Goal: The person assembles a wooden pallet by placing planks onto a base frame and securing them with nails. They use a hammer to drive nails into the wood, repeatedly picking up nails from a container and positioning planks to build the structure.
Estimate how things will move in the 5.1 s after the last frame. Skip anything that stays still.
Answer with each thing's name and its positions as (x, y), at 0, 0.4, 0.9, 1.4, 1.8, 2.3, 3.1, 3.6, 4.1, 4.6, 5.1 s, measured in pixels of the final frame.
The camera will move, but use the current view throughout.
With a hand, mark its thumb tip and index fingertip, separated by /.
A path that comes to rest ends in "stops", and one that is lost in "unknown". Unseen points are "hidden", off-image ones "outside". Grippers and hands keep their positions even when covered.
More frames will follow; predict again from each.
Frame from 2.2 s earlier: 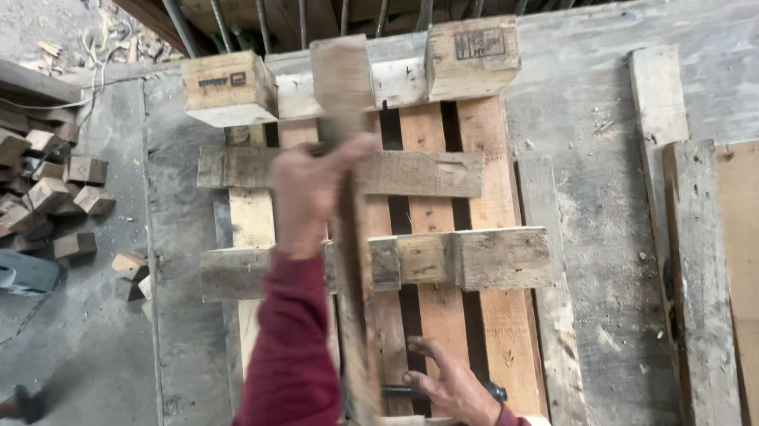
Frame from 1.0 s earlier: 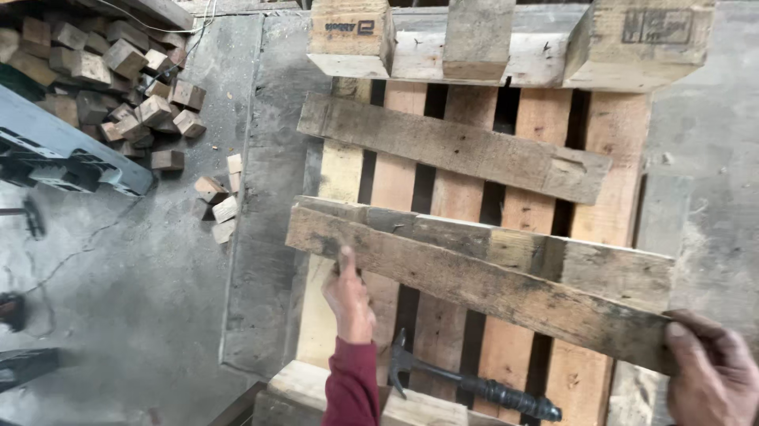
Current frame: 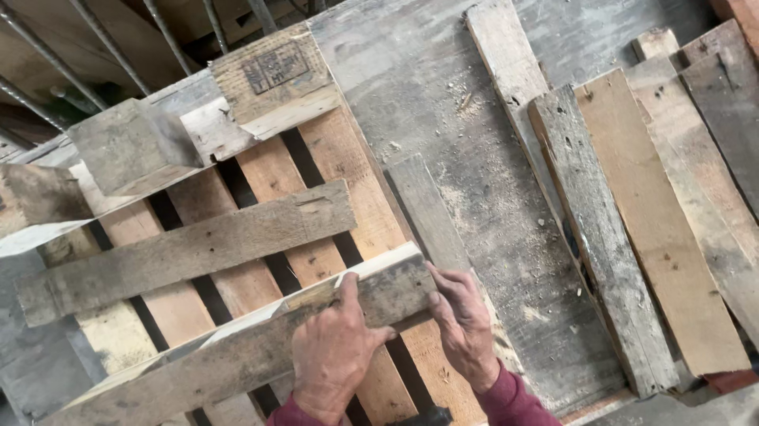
long stained wooden plank: (243, 359) (241, 363) (230, 380) (232, 396) (219, 379) stops
claw hammer: (421, 419) (421, 419) (421, 419) (421, 419) (421, 419) (371, 408) (439, 364) (480, 344) (491, 334) (528, 321) outside
handful of nails: hidden hidden hidden hidden outside outside outside (371, 301) (386, 294) (361, 282) (319, 284)
left hand: (397, 334)/(351, 274) (403, 335)/(361, 281) (400, 337)/(358, 291) (407, 357)/(363, 314) outside/(322, 402) outside outside (395, 291)/(393, 281) (400, 285)/(407, 275) (382, 274)/(385, 267) (329, 276)/(330, 279)
right hand: (435, 300)/(431, 271) (437, 302)/(436, 276) (435, 298)/(430, 281) (442, 316)/(448, 283) outside outside outside outside/(493, 409) (493, 420)/(493, 405) (512, 425)/(508, 409) outside

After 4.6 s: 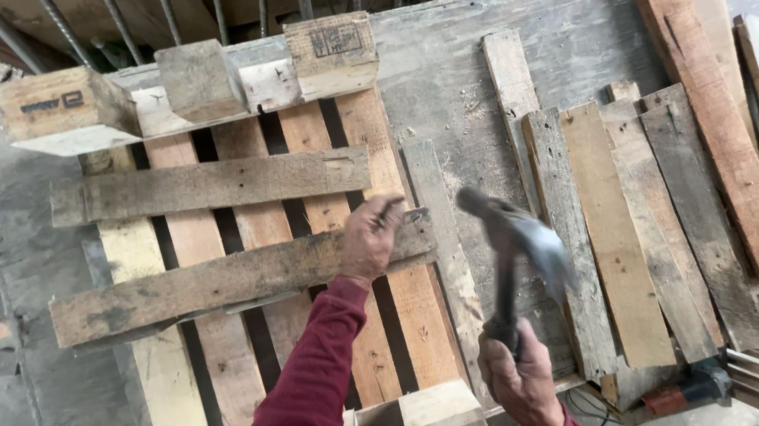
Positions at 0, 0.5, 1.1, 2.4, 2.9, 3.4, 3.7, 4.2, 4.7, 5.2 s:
claw hammer: (506, 290) (669, 387) (456, 282) (452, 312) (437, 333) (570, 400) (506, 302) (492, 295) (426, 297) (296, 316)
handful of nails: (383, 215) (350, 210) (343, 206) (342, 267) (351, 262) (315, 219) (309, 224) (295, 221) (293, 215) (183, 368)
left hand: (402, 209)/(404, 207) (361, 203)/(358, 209) (347, 201)/(339, 182) (362, 259)/(364, 257) (370, 258)/(376, 249) (326, 216)/(327, 201) (313, 215)/(319, 214) (300, 213)/(309, 219) (299, 209)/(308, 211) (163, 345)/(170, 345)
right hand: (494, 335)/(490, 329) (534, 353)/(519, 335) (468, 308)/(467, 315) (453, 360)/(452, 359) (432, 379)/(435, 378) (444, 416)/(431, 388) (490, 370)/(475, 367) (462, 378)/(454, 377) (420, 348)/(421, 343) (307, 366)/(311, 362)

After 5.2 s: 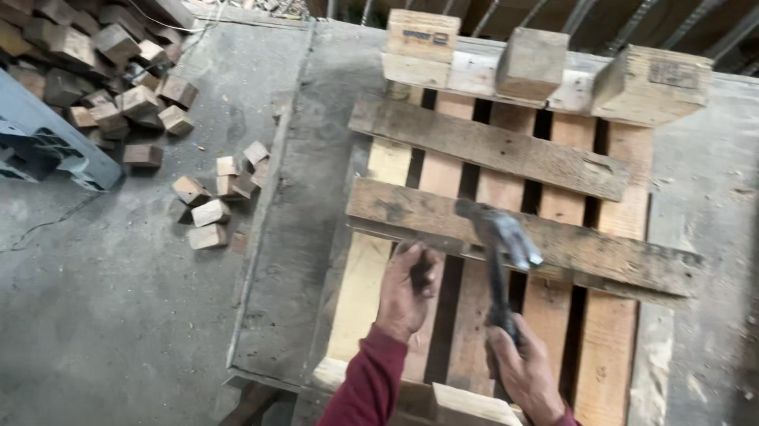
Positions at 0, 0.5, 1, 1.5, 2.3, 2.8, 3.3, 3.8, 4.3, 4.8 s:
long stained wooden plank: (519, 238) (519, 238) (519, 238) (519, 238) (519, 238) (486, 226) (485, 210) (492, 215) (472, 224) (472, 224)
claw hammer: (498, 284) (473, 283) (462, 280) (462, 281) (426, 245) (436, 244) (471, 220) (476, 268) (513, 248) (549, 265)
handful of nails: (420, 271) (358, 207) (360, 197) (341, 190) (349, 192) (339, 178) (336, 176) (339, 181) (333, 187) (329, 184)
left hand: (415, 245)/(418, 247) (373, 203)/(376, 200) (377, 189)/(381, 180) (358, 183)/(359, 177) (355, 186)/(359, 178) (355, 165)/(361, 180) (354, 163)/(358, 172) (357, 169)/(363, 180) (341, 171)/(352, 173) (336, 175)/(330, 177)
right hand: (494, 330)/(490, 329) (459, 323)/(461, 323) (452, 319)/(454, 321) (453, 318)/(453, 320) (436, 291)/(444, 296) (446, 282)/(451, 289) (489, 247)/(487, 278) (477, 317)/(480, 315) (461, 270)/(442, 272) (493, 265)/(466, 265)

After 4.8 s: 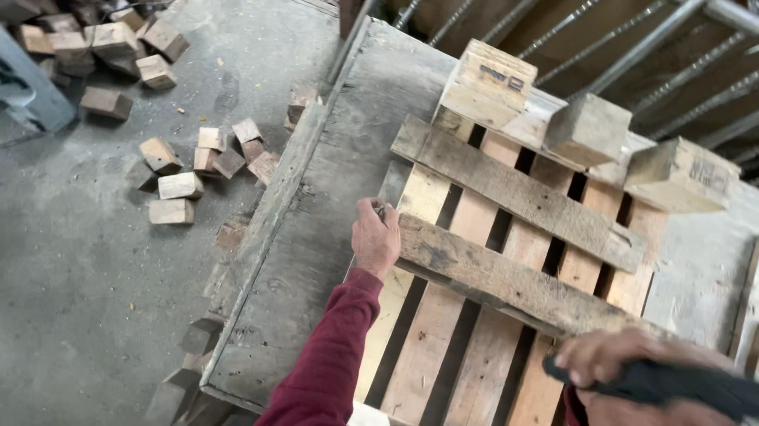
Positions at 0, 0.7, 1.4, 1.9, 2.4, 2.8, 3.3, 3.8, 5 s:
claw hammer: (676, 386) (626, 339) (487, 295) (499, 335) (554, 339) (543, 307) (520, 301) (493, 297) (575, 387)
handful of nails: (379, 211) (379, 202) (394, 278) (421, 256) (415, 247) (385, 182) (377, 188) (378, 193) (535, 333)
left hand: (391, 203)/(380, 202) (381, 209)/(385, 209) (391, 254)/(398, 253) (446, 254)/(449, 244) (433, 225)/(441, 214) (397, 169)/(393, 173) (378, 173)/(380, 168) (374, 168)/(385, 172) (547, 306)/(548, 303)
right hand: (602, 365)/(560, 353) (501, 316)/(489, 306) (487, 358)/(483, 356) (496, 389)/(496, 389) (533, 392)/(527, 379) (529, 357)/(519, 354) (536, 370)/(528, 363) (488, 346)/(481, 345) (570, 423)/(561, 421)

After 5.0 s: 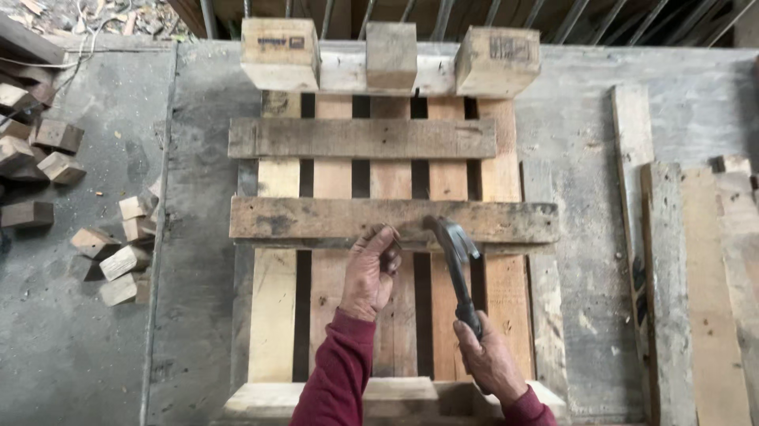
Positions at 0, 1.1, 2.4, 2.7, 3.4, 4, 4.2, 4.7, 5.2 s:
claw hammer: (461, 290) (471, 286) (665, 352) (548, 212) (509, 277) (434, 273) (465, 257) (500, 222) (494, 208)
handful of nails: (385, 256) (402, 224) (350, 178) (345, 155) (345, 210) (362, 232) (349, 222) (306, 183) (299, 177)
left hand: (387, 228)/(388, 225) (421, 219)/(419, 215) (354, 164)/(357, 159) (349, 160)/(351, 152) (353, 205)/(360, 200) (381, 220)/(380, 208) (361, 206)/(361, 191) (308, 172)/(299, 165) (303, 171)/(300, 164)
right hand: (460, 323)/(461, 325) (474, 329)/(473, 329) (597, 316)/(575, 316) (520, 318)/(512, 311) (474, 312)/(472, 301) (446, 316)/(449, 315) (475, 315)/(471, 310) (488, 297)/(482, 292) (497, 293)/(494, 290)

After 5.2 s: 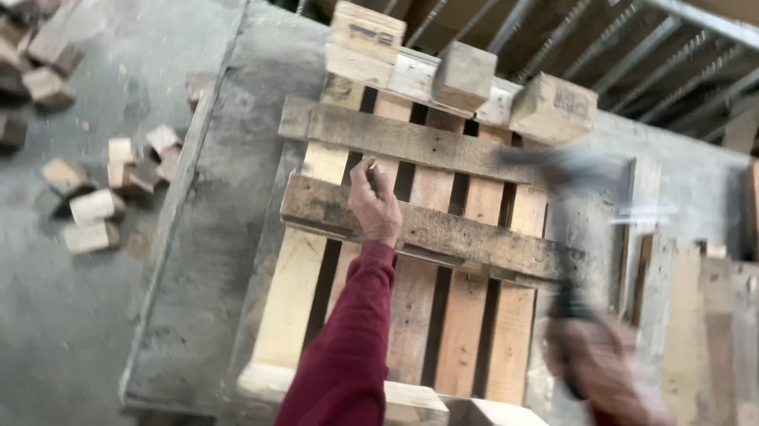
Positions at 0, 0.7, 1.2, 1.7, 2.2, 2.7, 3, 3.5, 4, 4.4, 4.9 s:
long stained wooden plank: (429, 232) (429, 232) (429, 232) (429, 232) (446, 236) (420, 275) (412, 274) (384, 268) (382, 299) (414, 300) (411, 273)
claw hammer: (566, 254) (512, 297) (461, 281) (433, 384) (430, 372) outside (390, 400) (456, 283) (436, 317) (471, 346) (438, 315)
wooden pallet: (420, 246) (420, 246) (420, 246) (425, 269) (424, 261) (398, 300) (390, 308) (384, 301) (372, 311) (400, 306) (395, 267)
short gray-brown plank: (408, 141) (408, 141) (408, 141) (408, 141) (428, 154) (428, 186) (424, 178) (412, 176) (443, 221) (494, 274) (500, 278)
left hand: (379, 173)/(376, 165) (376, 168)/(376, 164) (405, 217)/(412, 220) outside outside outside outside (434, 304)/(424, 308) (425, 348)/(412, 336) (437, 379)/(422, 372) (403, 314)/(379, 325)
right hand: (557, 336)/(548, 333) (502, 331)/(492, 320) (466, 331)/(464, 321) outside/(461, 422) outside/(461, 413) outside outside (475, 331)/(480, 311) (454, 374)/(457, 348) (455, 408)/(467, 385) (404, 367)/(415, 354)

